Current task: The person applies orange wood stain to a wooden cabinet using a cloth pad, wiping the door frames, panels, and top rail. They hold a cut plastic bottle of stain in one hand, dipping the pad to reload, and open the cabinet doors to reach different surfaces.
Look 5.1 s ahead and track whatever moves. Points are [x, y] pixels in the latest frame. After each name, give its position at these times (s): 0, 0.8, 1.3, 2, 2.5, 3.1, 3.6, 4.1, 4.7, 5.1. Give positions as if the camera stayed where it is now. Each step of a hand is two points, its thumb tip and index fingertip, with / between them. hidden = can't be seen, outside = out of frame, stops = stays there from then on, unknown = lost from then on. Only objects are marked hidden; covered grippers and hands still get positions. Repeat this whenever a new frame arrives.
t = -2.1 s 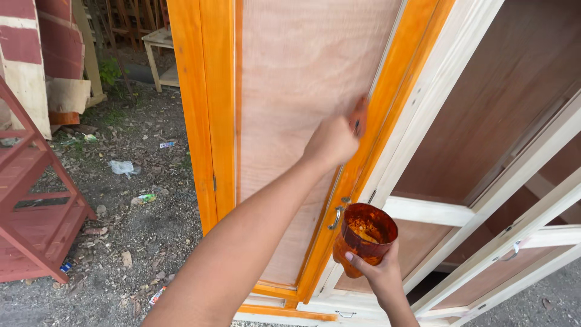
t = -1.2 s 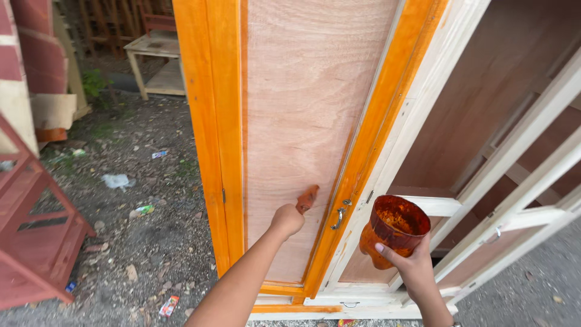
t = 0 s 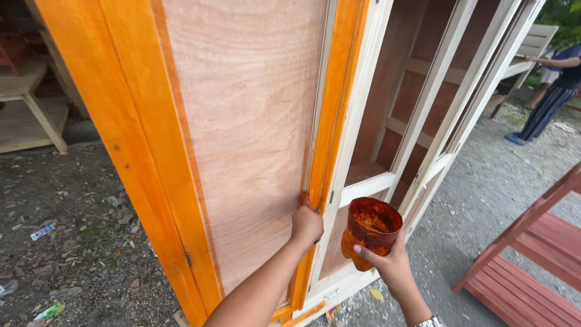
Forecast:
cloth-wrapped brush with yellow and black handle: [305, 205] [314, 27] [309, 88] outside [307, 57] [294, 195] [289, 212] [301, 72] [287, 202] [282, 51]
cut plastic bottle of orange stain: [370, 233] [371, 161] [357, 143] [387, 141] [374, 154] [358, 176] [347, 186] [363, 167] [369, 161] [356, 139]
left hand: [312, 213]/[310, 203] [318, 28]/[314, 51] [313, 98]/[313, 107] [319, 5]/[317, 16] [308, 71]/[308, 81] [299, 206]/[298, 213] [294, 218]/[293, 224] [306, 86]/[304, 98] [286, 215]/[290, 212] [281, 59]/[284, 73]
right hand: [357, 248]/[383, 221] [359, 174]/[382, 143] [344, 157]/[367, 126] [373, 153]/[400, 123] [361, 167]/[383, 135] [349, 189]/[366, 160] [340, 199]/[354, 169] [355, 180]/[370, 150] [360, 172]/[378, 145] [347, 152]/[366, 122]

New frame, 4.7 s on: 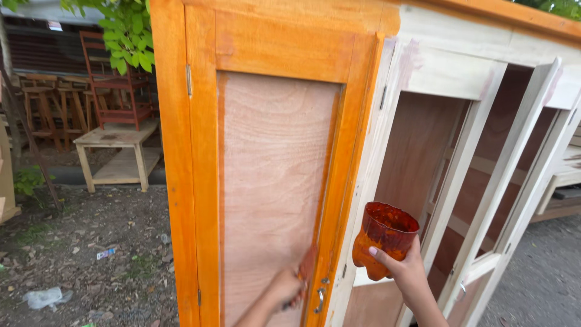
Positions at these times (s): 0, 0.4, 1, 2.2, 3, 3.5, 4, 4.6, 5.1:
cloth-wrapped brush with yellow and black handle: [306, 268] [311, 137] [329, 107] [270, 103] [220, 102] [284, 105] [204, 103] [301, 108] [311, 111]
cut plastic bottle of orange stain: [385, 239] [370, 215] [403, 212] [347, 197] [355, 160] [385, 162] [378, 169] [378, 168] [382, 164]
left hand: [303, 281]/[308, 279] [310, 142]/[311, 153] [339, 109]/[339, 117] [282, 109]/[288, 118] [222, 107]/[225, 117] [291, 112]/[293, 116] [207, 109]/[211, 115] [300, 115]/[302, 124] [311, 119]/[308, 127]
right hand: [373, 248]/[397, 226] [358, 226]/[383, 201] [390, 227]/[415, 202] [338, 206]/[356, 180] [345, 170]/[365, 148] [375, 169]/[395, 151] [371, 177]/[388, 156] [369, 178]/[386, 155] [374, 175]/[392, 153]

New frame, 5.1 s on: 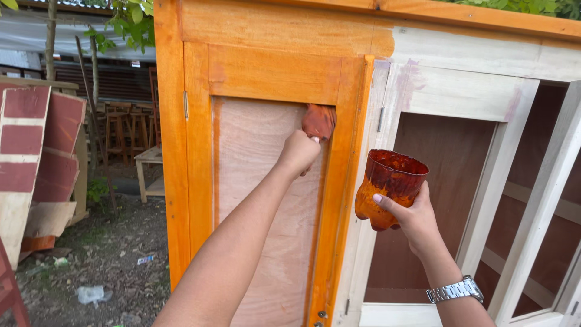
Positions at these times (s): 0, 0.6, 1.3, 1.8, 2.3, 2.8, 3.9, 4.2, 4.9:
cloth-wrapped brush with yellow and black handle: [317, 131] [328, 141] [340, 153] [322, 177] [334, 231] [304, 250] [308, 272] [347, 256] [387, 259]
cut plastic bottle of orange stain: [389, 188] [376, 195] [407, 220] [385, 234] [350, 253] [311, 272] [316, 295] [356, 289] [386, 274]
left hand: [317, 139]/[315, 147] [312, 159]/[312, 161] [331, 172]/[329, 172] [311, 203]/[313, 203] [309, 228]/[308, 222] [309, 266]/[306, 243] [317, 297]/[312, 283] [363, 272]/[348, 260] [355, 252]/[344, 250]
right hand: [378, 198]/[404, 176] [362, 203]/[395, 182] [388, 228]/[428, 207] [368, 242]/[403, 219] [338, 271]/[364, 230] [301, 291]/[314, 242] outside/[320, 266] [352, 317]/[359, 260] [384, 297]/[384, 258]

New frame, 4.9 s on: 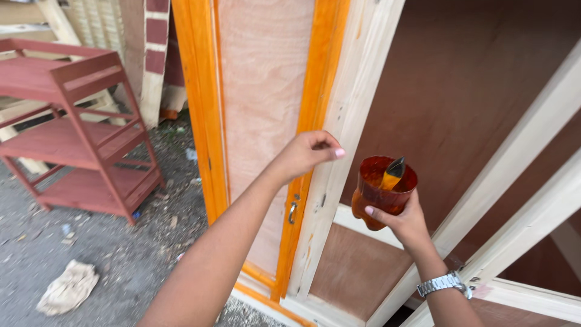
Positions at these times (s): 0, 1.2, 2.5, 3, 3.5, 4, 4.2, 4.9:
cloth-wrapped brush with yellow and black handle: [391, 177] [368, 228] [357, 191] [357, 185] [332, 200] [286, 198] [264, 196] [198, 171]
cut plastic bottle of orange stain: [384, 191] [358, 239] [347, 200] [345, 195] [323, 209] [278, 207] [254, 204] [191, 179]
orange-framed cabinet door with plywood panel: [259, 114] [270, 137] [267, 141] [254, 155] [218, 177] [191, 175] [180, 173] [128, 133]
left hand: [343, 154]/[338, 152] [298, 222]/[294, 224] [300, 220]/[300, 227] [271, 247]/[269, 255] [212, 259]/[212, 266] [177, 262]/[183, 263] [158, 260]/[164, 263] [159, 230]/[153, 208]
right hand: [368, 208]/[392, 178] [344, 255]/[367, 232] [332, 211]/[355, 194] [330, 203]/[354, 188] [305, 216]/[335, 200] [264, 219]/[287, 198] [240, 219]/[263, 195] [178, 198]/[199, 169]

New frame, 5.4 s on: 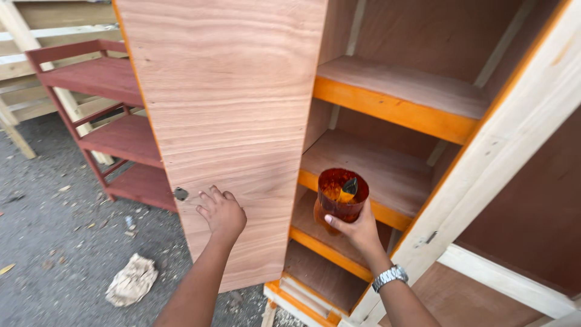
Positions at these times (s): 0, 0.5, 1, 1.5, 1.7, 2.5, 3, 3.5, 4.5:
cloth-wrapped brush with yellow and black handle: [347, 192] [443, 188] [554, 191] outside [576, 154] outside outside outside outside
cut plastic bottle of orange stain: [340, 199] [430, 203] [522, 210] [528, 202] [525, 191] outside outside outside outside
orange-framed cabinet door with plywood panel: [231, 127] [269, 97] stops
unstained cabinet door with open window frame: [522, 263] [522, 263] [522, 263] [522, 263] [522, 263] [522, 263] [509, 228] [516, 222] [511, 252]
left hand: [238, 208]/[223, 193] [414, 191]/[403, 166] [540, 214]/[511, 184] [565, 173]/[555, 154] [556, 174]/[544, 163] outside outside outside outside
right hand: [326, 217]/[348, 189] [406, 216]/[433, 187] [482, 218]/[522, 189] [495, 216]/[530, 171] [493, 204]/[532, 162] outside outside outside outside

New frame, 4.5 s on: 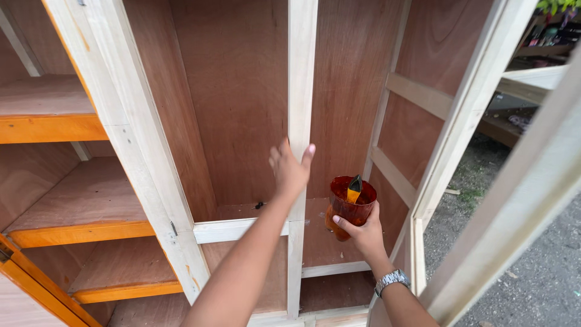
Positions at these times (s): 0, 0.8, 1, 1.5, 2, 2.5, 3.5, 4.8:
cloth-wrapped brush with yellow and black handle: [353, 191] [334, 238] [336, 244] [333, 250] stops
cut plastic bottle of orange stain: [350, 206] [329, 241] [332, 247] [329, 252] stops
unstained cabinet door with open window frame: [243, 204] [239, 226] [239, 226] [216, 251] [200, 270] [200, 257] [198, 246] [127, 306]
unstained cabinet door with window frame and metal handle: [436, 263] [461, 300] stops
left hand: [312, 148]/[283, 138] [325, 287]/[303, 263] [330, 324]/[311, 305] [302, 322]/[297, 299] [281, 323]/[277, 317] [284, 316]/[281, 308] [278, 300]/[287, 283] outside
right hand: [335, 216]/[362, 193] [321, 268]/[333, 245] [324, 277]/[335, 252] [320, 287]/[330, 261] [316, 288]/[330, 261] [305, 315]/[300, 299] [289, 292]/[287, 268] [295, 297]/[302, 301]

